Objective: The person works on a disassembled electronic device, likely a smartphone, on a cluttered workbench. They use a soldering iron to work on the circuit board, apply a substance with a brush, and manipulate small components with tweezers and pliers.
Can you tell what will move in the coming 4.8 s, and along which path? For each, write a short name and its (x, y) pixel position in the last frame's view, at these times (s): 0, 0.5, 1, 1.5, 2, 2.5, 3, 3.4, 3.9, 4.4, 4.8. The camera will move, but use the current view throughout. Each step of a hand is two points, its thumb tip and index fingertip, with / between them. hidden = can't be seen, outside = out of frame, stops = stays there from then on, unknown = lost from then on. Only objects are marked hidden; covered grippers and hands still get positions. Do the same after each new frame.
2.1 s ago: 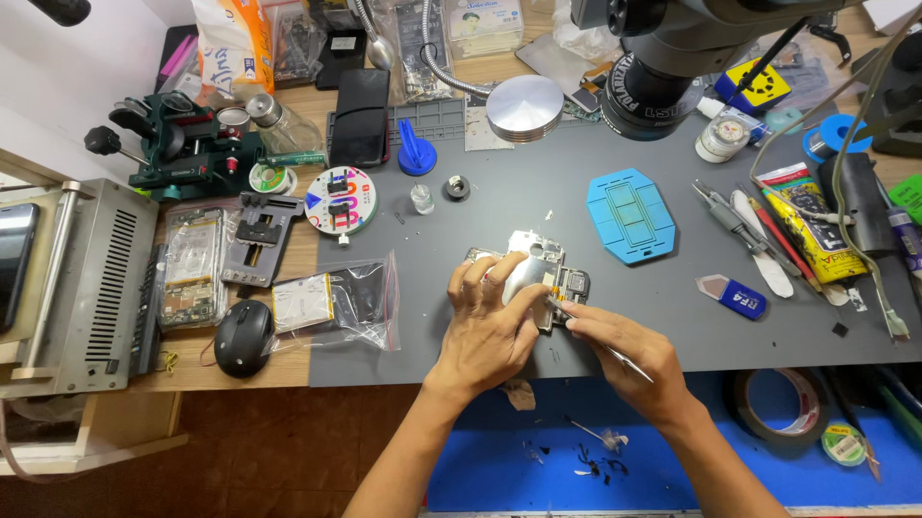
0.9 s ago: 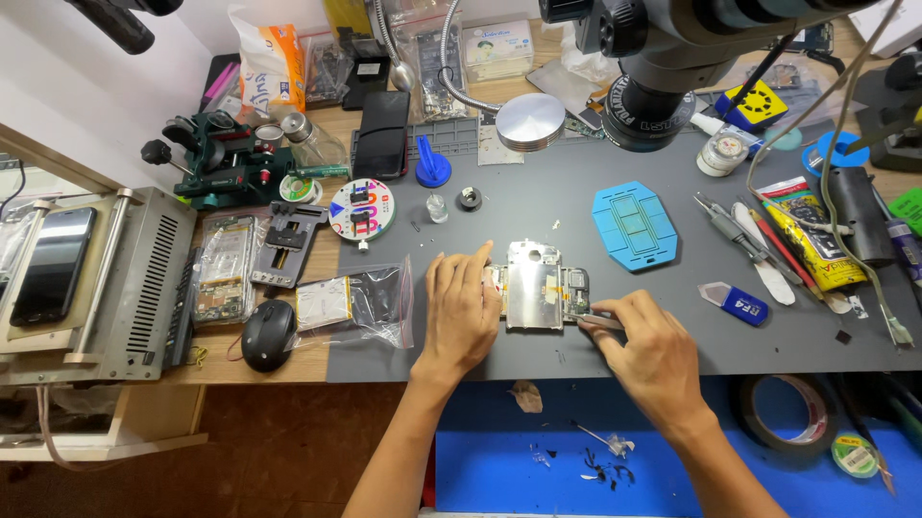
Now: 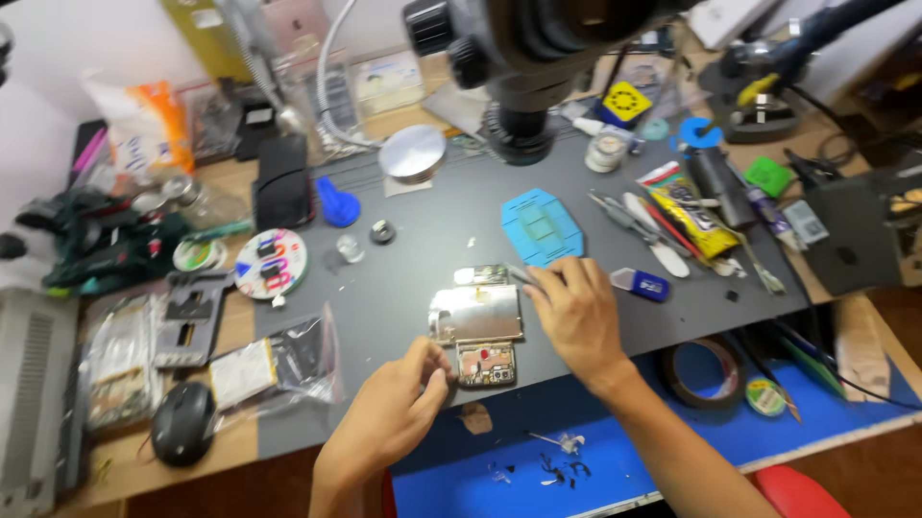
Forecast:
purple flux syringe: (772, 217) (772, 217) (772, 217) (772, 217) (772, 217) (772, 217) (772, 217) (772, 217) (737, 253) (691, 300) (529, 270)
left hand: (437, 374)/(447, 379) (445, 299)/(515, 279) (625, 334)/(601, 252) (506, 314)/(510, 291) (390, 317)/(403, 303) (384, 319)/(396, 304) (385, 318)/(394, 302) (388, 319)/(395, 302) (397, 323)/(406, 308) (432, 332)/(438, 322) (446, 341)/(449, 330)
right hand: (528, 290)/(531, 269) (556, 404)/(516, 305) (618, 326)/(576, 247) (625, 268)/(629, 265) (708, 244)/(705, 273) (609, 275)/(606, 269) (564, 295)/(561, 289) (767, 219)/(757, 210) unknown

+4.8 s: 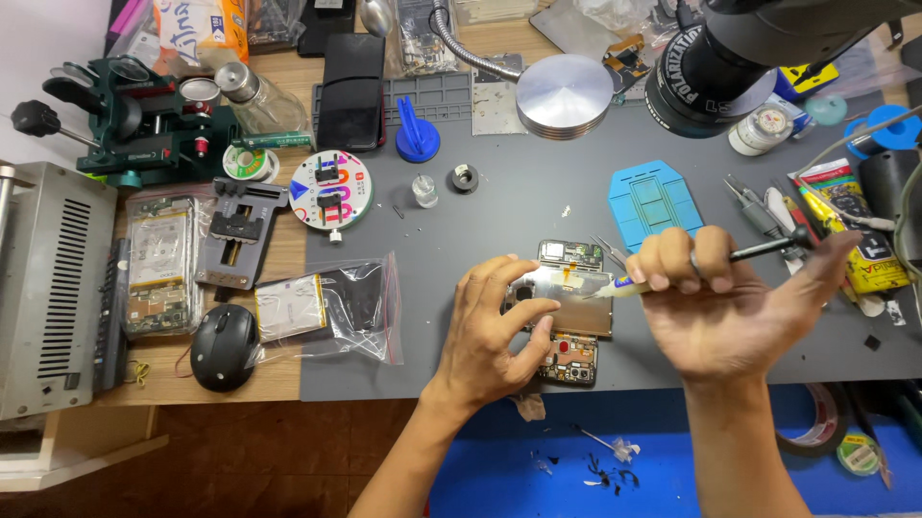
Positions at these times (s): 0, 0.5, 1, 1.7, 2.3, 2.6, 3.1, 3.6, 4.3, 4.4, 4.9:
purple flux syringe: (691, 268) (670, 262) (664, 260) (666, 261) (797, 284) (760, 246) stops
left hand: (545, 318)/(552, 307) (542, 313)/(548, 307) (541, 313)/(546, 307) (542, 313)/(548, 309) (540, 313)/(545, 308) (544, 306)/(555, 299) (530, 301)/(542, 288) (524, 298)/(536, 285) (517, 301)/(529, 286) (515, 301)/(529, 288) (684, 517)/(682, 405)
right hand: (849, 242)/(728, 293) (775, 235)/(698, 278) (761, 232)/(687, 278) (763, 233)/(691, 278) (916, 266)/(822, 288) (760, 246)/(759, 226) (811, 306)/(804, 333) outside (763, 399)/(776, 421) (697, 427)/(702, 459) (742, 510)/(623, 365)

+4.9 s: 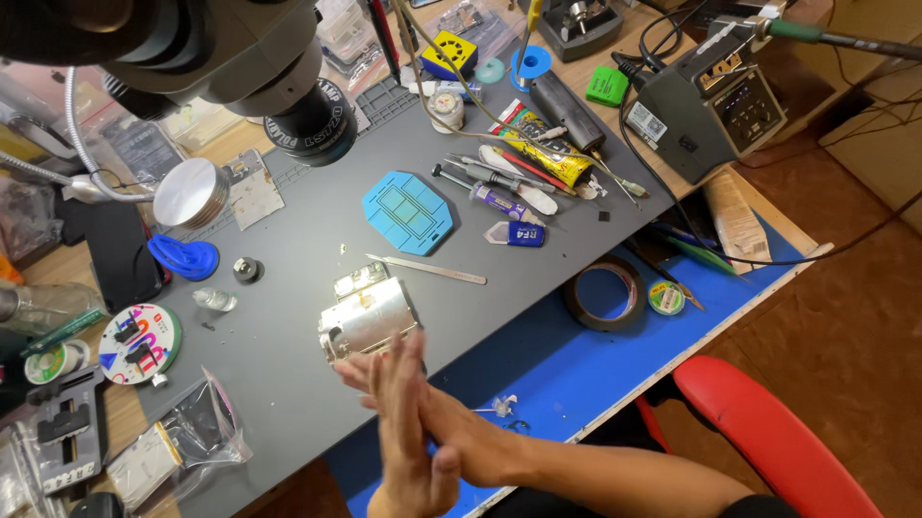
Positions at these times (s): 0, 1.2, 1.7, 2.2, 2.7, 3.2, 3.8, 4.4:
small green desoldering wick spool: (666, 298) (666, 298) (666, 298) (666, 298) (683, 291) (612, 321) (586, 312) (567, 309)
blue-handled cutting pliers: hidden hidden hidden hidden hidden hidden (664, 273) (616, 315)
left hand: (421, 448)/(399, 363) (287, 348)/(278, 326) (288, 356)/(280, 333) (430, 377)/(435, 363) (678, 305)/(687, 268) (637, 312)/(637, 304) (595, 311)/(608, 297) (585, 287)/(587, 299)
right hand: (416, 422)/(359, 357) (448, 266)/(440, 287) (546, 448)/(559, 425) (661, 304)/(660, 278) (707, 298)/(705, 286) (685, 280)/(677, 269) (676, 275)/(676, 262) (645, 310)/(633, 301)

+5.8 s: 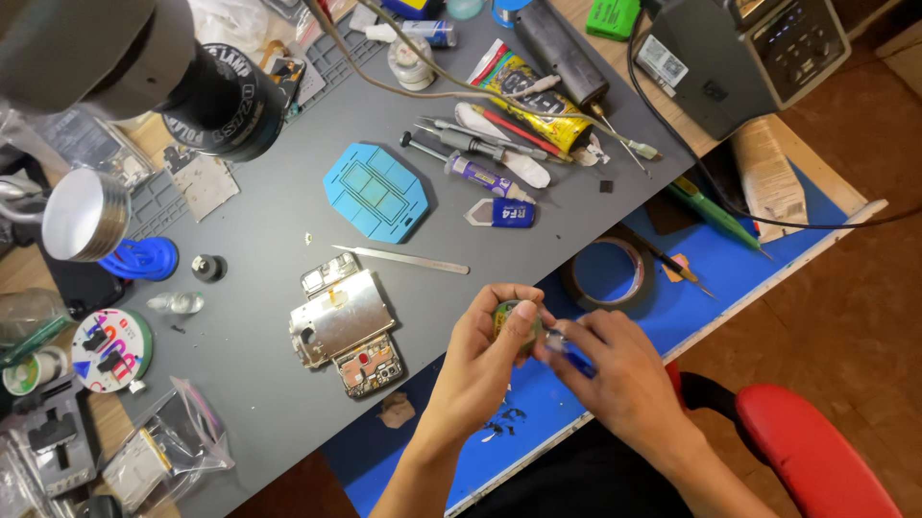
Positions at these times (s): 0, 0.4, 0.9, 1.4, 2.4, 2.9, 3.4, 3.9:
small green desoldering wick spool: (516, 319) (480, 357) (443, 392) outside outside (328, 396) (353, 406) (355, 428)
blue-handled cutting pliers: (568, 347) (555, 362) stops
round silver gooseneck lamp: (84, 214) (84, 214) (84, 214) (84, 214) (61, 220) (88, 210) stops
left hand: (527, 308)/(541, 305) (488, 342)/(485, 338) (453, 392)/(453, 381) (88, 341)/outside (70, 305)/outside (337, 389)/(334, 369) (360, 405)/(376, 380) (362, 405)/(383, 428)
right hand: (547, 357)/(555, 325) (529, 347)/(516, 329) (475, 350)/(485, 360) (432, 338)/(421, 325) (444, 339)/(434, 307) (397, 363)/(386, 349) (387, 360)/(393, 370) (393, 354)/(391, 364)

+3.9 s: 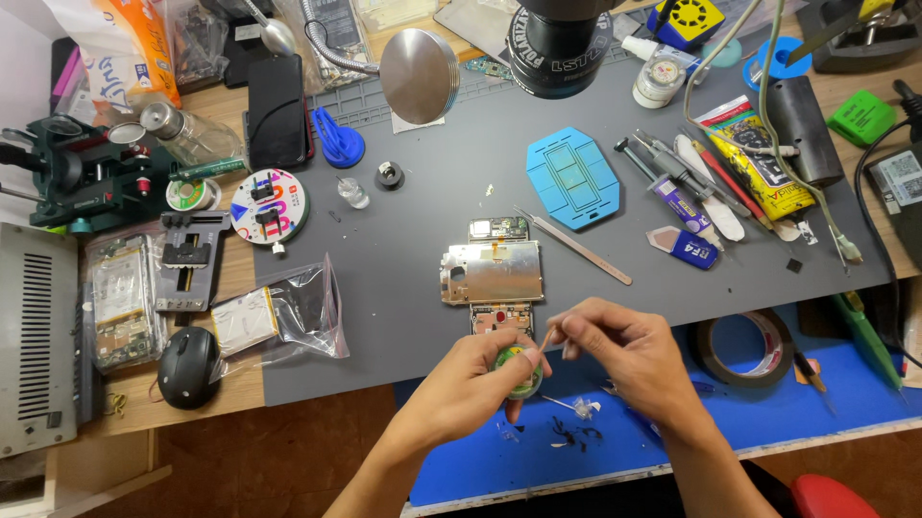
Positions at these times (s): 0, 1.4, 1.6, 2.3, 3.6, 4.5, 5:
small green desoldering wick spool: (517, 371) (652, 326) (649, 320) outside (609, 323) (854, 352) (730, 296)
thin metal soldering tip: (835, 235) (835, 235) (835, 235) (835, 235) (835, 235) (835, 235) (880, 252)
left hand: (537, 354)/(544, 383) (671, 360)/(668, 309) (669, 352)/(666, 307) outside (605, 340)/(622, 316) (842, 369)/(870, 351) (727, 317)/(744, 290)
right hand: (568, 322)/(555, 331) outside outside outside outside outside outside

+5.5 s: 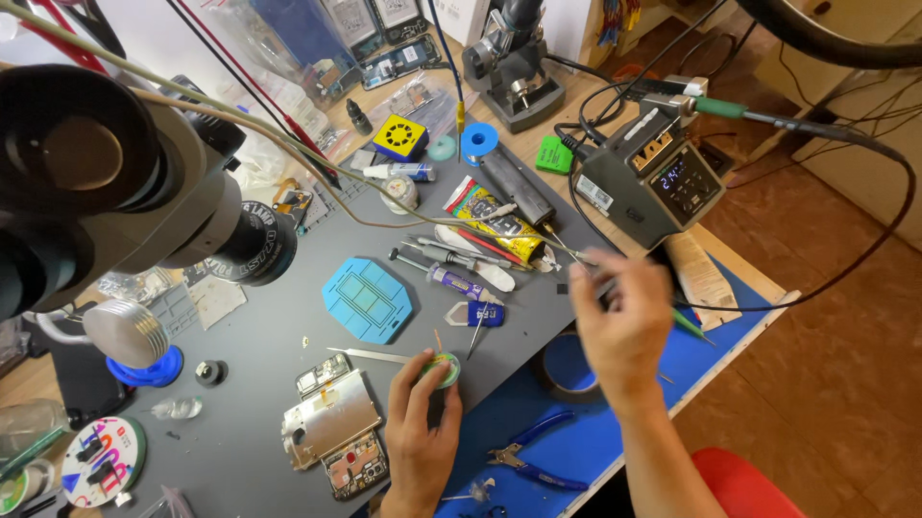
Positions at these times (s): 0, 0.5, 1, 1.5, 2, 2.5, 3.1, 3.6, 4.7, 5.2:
small green desoldering wick spool: (442, 370) (441, 383) (433, 401) (433, 400) (431, 400) (435, 401) (434, 400) (426, 404) hidden hidden
soldering iron with green grip: (732, 112) (732, 112) (730, 111) (734, 109) (750, 107) (713, 157) (706, 147) (781, 140) (553, 316) (532, 336)
thin metal soldering tip: (477, 329) (477, 329) (477, 329) (477, 329) (477, 329) (477, 329) (477, 329) (477, 329) (489, 340) (471, 350)
left hand: (452, 384)/(447, 364) (450, 397)/(451, 382) (454, 405)/(447, 384) (449, 404)/(444, 383) (445, 405)/(441, 383) (446, 402)/(442, 382) (444, 402)/(442, 382) (445, 400)/(441, 384) (480, 343)/(474, 344) (457, 356)/(456, 346)
right hand: (572, 267)/(594, 258) (621, 208)/(736, 160) (735, 103)/(734, 99) (718, 106)/(729, 98) (753, 103)/(755, 105) (689, 158)/(688, 148) (676, 146)/(693, 140) (783, 135)/(775, 127) (538, 321)/(528, 319) (522, 337)/(505, 332)

